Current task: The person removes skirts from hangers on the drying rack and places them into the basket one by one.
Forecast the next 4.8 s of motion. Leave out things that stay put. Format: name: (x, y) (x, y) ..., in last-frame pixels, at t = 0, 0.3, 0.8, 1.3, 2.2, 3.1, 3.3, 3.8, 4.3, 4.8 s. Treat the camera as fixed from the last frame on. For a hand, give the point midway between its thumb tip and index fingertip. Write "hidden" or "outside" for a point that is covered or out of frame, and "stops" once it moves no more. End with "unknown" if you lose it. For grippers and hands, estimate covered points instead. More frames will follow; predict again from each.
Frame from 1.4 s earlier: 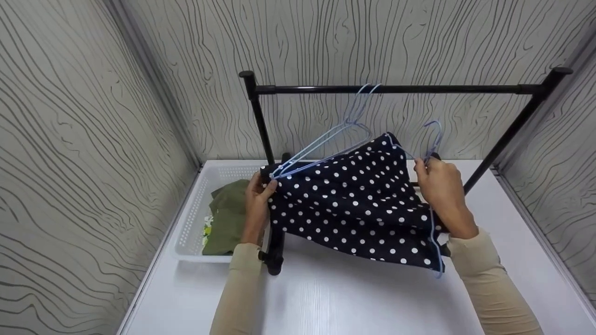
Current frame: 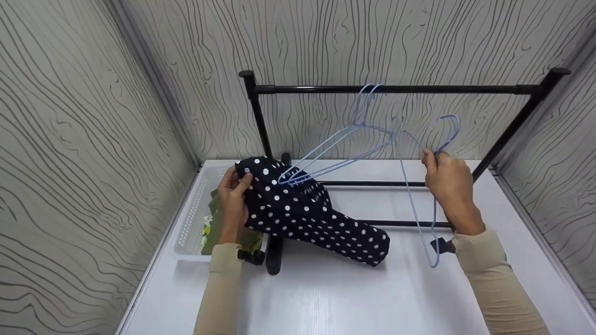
black polka-dot skirt: (303, 212) (294, 210) (285, 209) (270, 204) (246, 194) (211, 189) (206, 190) (196, 188) (189, 181) (182, 175)
light blue wire hanger: (422, 181) (424, 180) (426, 177) (429, 171) (432, 157) (429, 154) (427, 154) (422, 153) (419, 154) (414, 154)
left hand: (257, 178) (252, 173) (238, 170) (218, 166) (187, 158) (152, 160) (147, 162) (137, 162) (130, 154) (122, 151)
right hand: (434, 169) (435, 166) (436, 159) (437, 155) (436, 140) (433, 138) (431, 138) (427, 137) (427, 140) (422, 141)

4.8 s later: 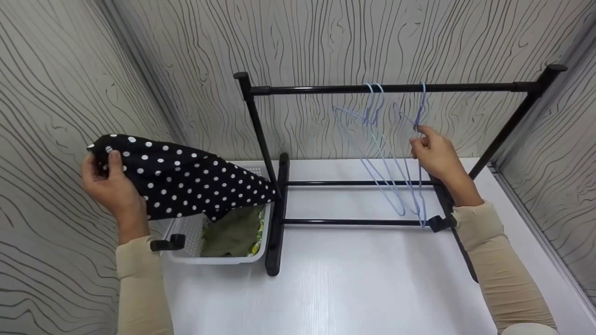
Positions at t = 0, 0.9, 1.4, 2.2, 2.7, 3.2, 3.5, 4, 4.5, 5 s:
black polka-dot skirt: (179, 179) (176, 171) (193, 177) (221, 177) (231, 185) (240, 192) (242, 196) (240, 200) stops
left hand: (117, 155) (117, 149) (147, 155) (204, 165) (219, 170) (231, 181) (233, 190) (234, 205) (237, 220) (230, 222)
right hand: (421, 140) (414, 151) (418, 149) (395, 162) (382, 176) (375, 189) (376, 195) (380, 202) stops

